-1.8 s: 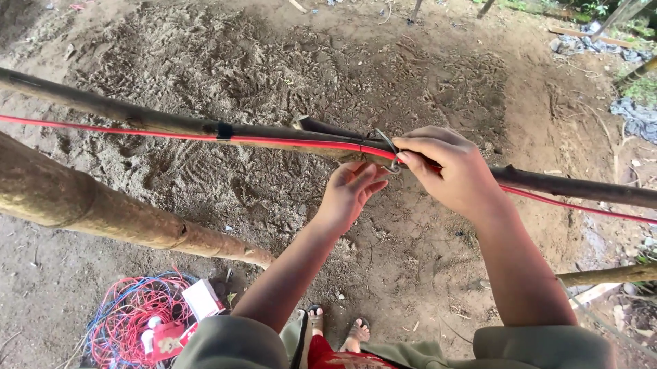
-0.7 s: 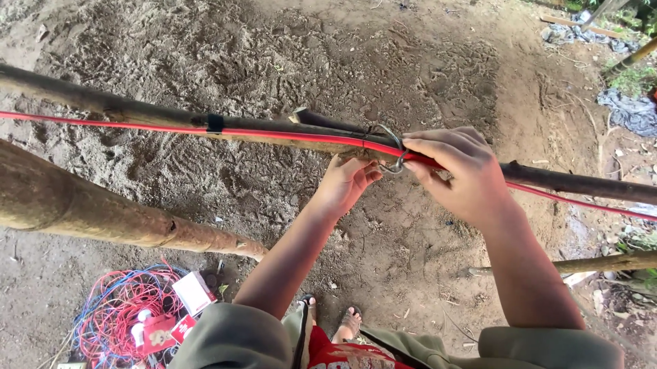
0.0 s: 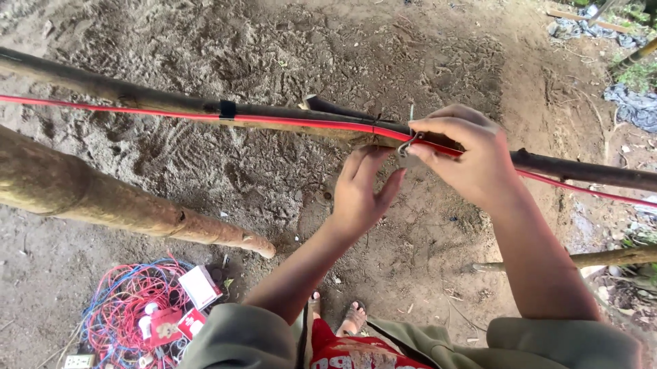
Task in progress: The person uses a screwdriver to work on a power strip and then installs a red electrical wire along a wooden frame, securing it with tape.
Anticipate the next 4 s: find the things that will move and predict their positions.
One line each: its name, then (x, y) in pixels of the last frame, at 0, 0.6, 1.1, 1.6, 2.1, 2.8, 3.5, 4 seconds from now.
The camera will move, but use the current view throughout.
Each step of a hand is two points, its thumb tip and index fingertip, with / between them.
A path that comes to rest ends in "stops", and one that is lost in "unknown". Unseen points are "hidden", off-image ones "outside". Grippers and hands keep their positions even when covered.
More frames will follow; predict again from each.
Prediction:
grey tie wire: (410, 140) (409, 164) (409, 164) (430, 149) (427, 156) (424, 163) hidden hidden
red electrical wire: (344, 126) (352, 145) (365, 137) stops
left hand: (401, 168)/(392, 152) (414, 179)/(396, 171) (409, 181)/(399, 181) (410, 173)/(417, 164) (440, 147)/(436, 147) (442, 141)/(432, 153) (460, 141)/(447, 121) (470, 167)/(426, 147)
right hand: (416, 146)/(412, 125) (414, 164)/(414, 142) (417, 160)/(421, 154) (410, 189)/(423, 175) (409, 170)/(412, 175) (419, 171)/(417, 174) (420, 169)/(418, 173) (421, 168)/(411, 183)

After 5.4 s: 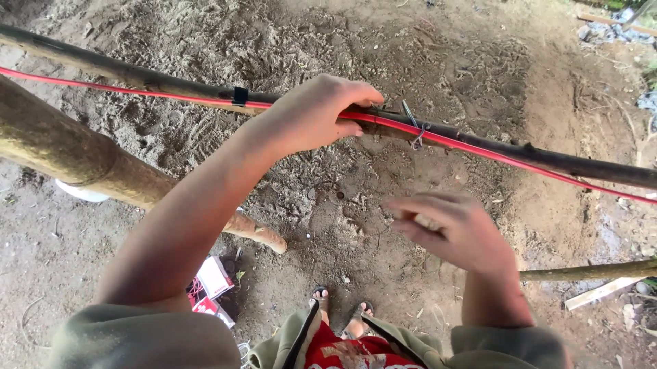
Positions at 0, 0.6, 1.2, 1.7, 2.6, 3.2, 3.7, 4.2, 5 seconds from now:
left hand: (359, 133)/(377, 105) (354, 99)/(378, 65) (357, 98)/(382, 71) (359, 100)/(381, 82) (369, 150)/(387, 90) (386, 135)/(394, 98) (381, 141)/(381, 111) (380, 139)/(382, 113) (231, 125)/(228, 123)
right hand: (400, 224)/(383, 204) (386, 106)/(377, 105) (381, 106)/(384, 101) (371, 118)/(368, 109) (393, 102)/(393, 86) (401, 113)/(402, 95) (405, 111)/(403, 98) (404, 112)/(403, 103) (236, 86)/(248, 82)

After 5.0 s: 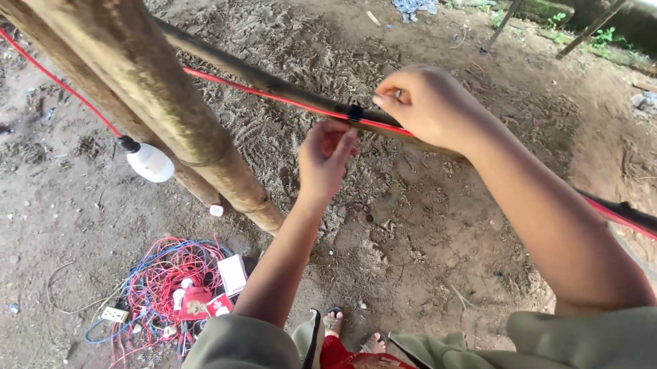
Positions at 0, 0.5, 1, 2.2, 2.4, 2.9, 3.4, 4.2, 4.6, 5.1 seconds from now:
left hand: (352, 135)/(349, 133) (351, 124)/(353, 130) (349, 128)/(350, 132) (347, 124)/(348, 128) (347, 125)/(350, 134) (349, 127)/(348, 137) (348, 129)/(347, 141) (356, 130)/(354, 144) (356, 131)/(350, 147) (356, 132)/(357, 144)
right hand: (377, 102)/(380, 100) (353, 107)/(353, 107) (351, 95)/(357, 101) (353, 99)/(358, 103) (354, 99)/(360, 104) (353, 97)/(362, 104) (355, 96)/(364, 101) (358, 106)/(369, 111) (358, 108)/(371, 112) (355, 104)/(360, 124)

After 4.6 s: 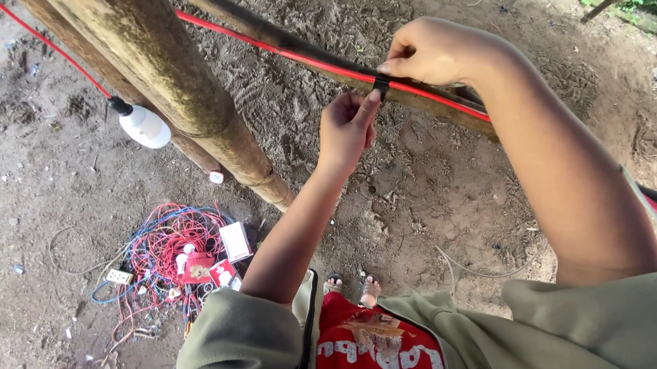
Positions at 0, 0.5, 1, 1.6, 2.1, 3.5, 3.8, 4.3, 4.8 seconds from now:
left hand: (377, 96)/(368, 115) (376, 97)/(375, 112) (363, 100)/(374, 97) (379, 89)/(390, 99) (382, 89)/(392, 98) (381, 94)/(390, 98) (379, 96)/(386, 108) (386, 174)/(386, 194) (504, 240)/(495, 243)
right hand: (380, 68)/(395, 74) (379, 63)/(382, 88) (384, 34)/(384, 64) (366, 68)/(378, 86) (368, 66)/(383, 83) (377, 59)/(388, 83) (392, 53)/(401, 64) outside outside

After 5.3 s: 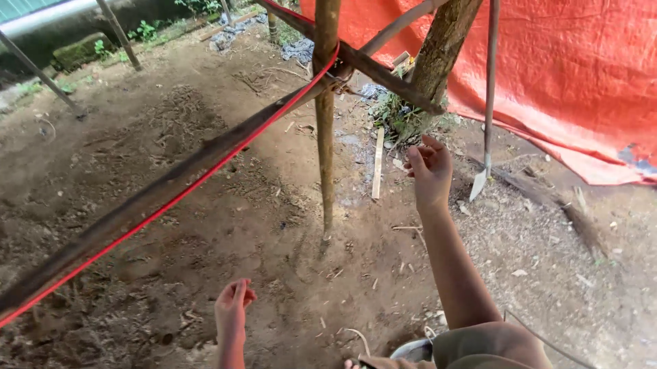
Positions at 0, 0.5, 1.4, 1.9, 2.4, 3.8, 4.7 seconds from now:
red electrical wire: (185, 195) (185, 195) (185, 195) (246, 144) (241, 144) (242, 153) (242, 153)
left hand: (242, 280)/(250, 283) (314, 196)/(317, 201) (363, 57)/(354, 41) (343, 51)/(342, 49) (344, 63)/(341, 49) (370, 77)/(372, 74) (354, 70)/(353, 69)
right hand: (412, 149)/(421, 140) (431, 103)/(437, 91) (408, 15)/(404, 5) (365, 9)/(356, 3) (374, 24)/(365, 21) (354, 25)/(351, 25) (352, 25)/(351, 26)

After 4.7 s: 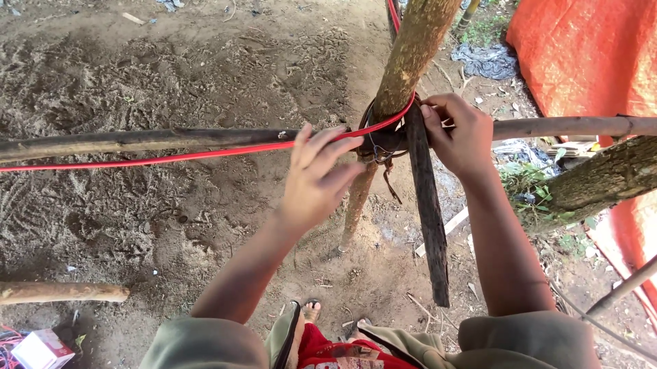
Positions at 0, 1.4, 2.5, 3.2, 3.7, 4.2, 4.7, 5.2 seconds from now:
red electrical wire: (236, 151) (236, 151) (200, 156) (202, 154) (204, 152) (211, 153) (202, 161) (90, 184)
left hand: (365, 168)/(360, 168) (340, 157)/(343, 169) (283, 147)/(265, 136) (296, 152)/(274, 133) (297, 151)/(278, 132) (308, 157)/(286, 140) (308, 153)/(293, 140) (185, 274)/(169, 288)
right hand: (424, 106)/(425, 104) (425, 103)/(433, 125) (427, 100)/(437, 125) (423, 100)/(429, 117) (423, 101)/(430, 118) (430, 109)/(436, 125) (433, 114)/(437, 121) (474, 124)/(471, 124)

